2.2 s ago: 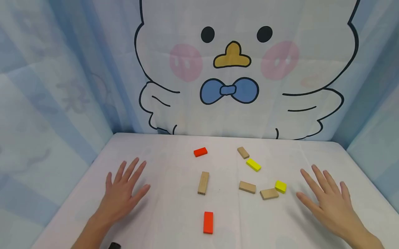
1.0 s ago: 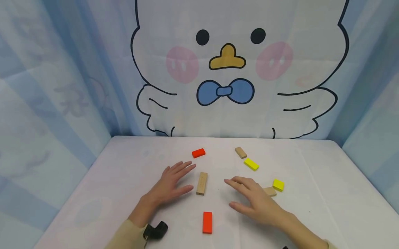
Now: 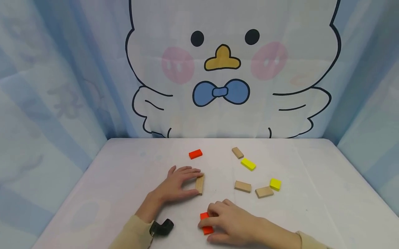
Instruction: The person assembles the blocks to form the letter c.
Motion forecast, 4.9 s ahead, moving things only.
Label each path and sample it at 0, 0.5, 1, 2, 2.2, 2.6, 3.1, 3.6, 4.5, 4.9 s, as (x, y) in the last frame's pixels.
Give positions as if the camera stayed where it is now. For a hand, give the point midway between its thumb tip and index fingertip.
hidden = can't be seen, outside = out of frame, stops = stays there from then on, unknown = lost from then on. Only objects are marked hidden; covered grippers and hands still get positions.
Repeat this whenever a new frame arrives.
long wooden block: (199, 184) (200, 179) (200, 177) (201, 176) (202, 175) hidden hidden hidden (201, 175) (202, 175)
red block: (206, 223) (210, 207) (213, 197) (210, 197) (209, 196) (208, 194) stops
right hand: (204, 231) (210, 216) (214, 199) (211, 199) (211, 198) (210, 196) stops

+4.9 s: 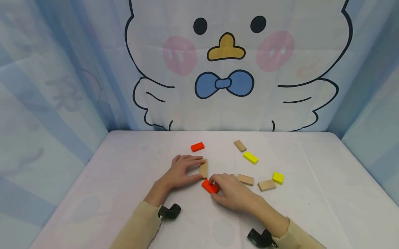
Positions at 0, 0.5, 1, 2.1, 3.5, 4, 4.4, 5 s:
wooden block: (246, 179) (246, 179) (246, 179) (243, 180) (228, 194) stops
right hand: (212, 189) (212, 188) (212, 187) (243, 182) (229, 194) (230, 192) (244, 180) (261, 184)

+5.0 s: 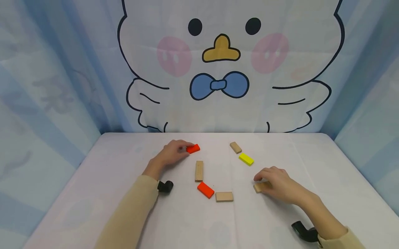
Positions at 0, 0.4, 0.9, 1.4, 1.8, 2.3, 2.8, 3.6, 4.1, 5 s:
wooden block: (262, 186) (254, 188) (245, 191) (242, 192) stops
red block: (193, 149) (200, 147) (203, 149) (207, 151) stops
left hand: (192, 149) (200, 149) (204, 145) (209, 148) stops
right hand: (257, 185) (251, 189) (242, 191) (240, 193) (239, 192) unknown

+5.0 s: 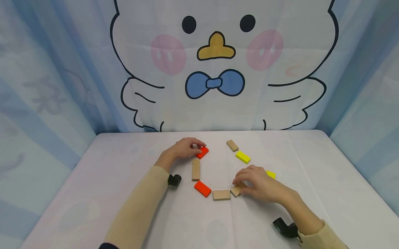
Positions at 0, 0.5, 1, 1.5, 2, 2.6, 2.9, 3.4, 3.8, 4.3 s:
wooden block: (232, 145) (232, 145) (232, 145) (231, 145) (225, 146) (219, 148) stops
left hand: (204, 149) (204, 147) (196, 149) (195, 159) (197, 164) (202, 163) stops
right hand: (238, 188) (241, 161) (233, 144) (232, 145) (225, 147) (219, 148) stops

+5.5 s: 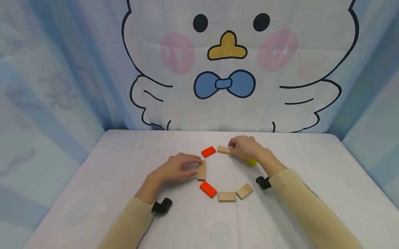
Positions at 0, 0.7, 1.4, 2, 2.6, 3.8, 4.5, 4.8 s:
long yellow block: (251, 161) (251, 161) (251, 161) (249, 159) (247, 157) hidden (239, 154) (240, 154)
right hand: (230, 150) (230, 151) (232, 148) (249, 157) (248, 157) unknown

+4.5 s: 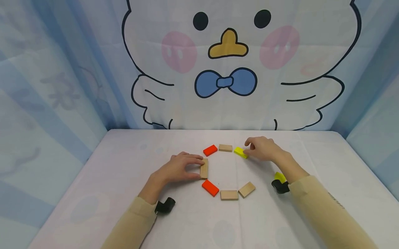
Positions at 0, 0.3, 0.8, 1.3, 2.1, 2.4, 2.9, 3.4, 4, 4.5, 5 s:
wooden block: (247, 190) (247, 190) (247, 190) (247, 190) (247, 190) (247, 190) (247, 190) (247, 190) (246, 189) (247, 189) (239, 181)
left hand: (203, 170) (203, 170) (204, 170) (203, 170) (203, 170) (203, 170) (203, 170) (203, 170) (203, 170) (203, 170) (208, 164)
right hand: (245, 150) (254, 152) (273, 171) (278, 179) (252, 184) (245, 190) (236, 197) (235, 199) (247, 191) (247, 190) (236, 185)

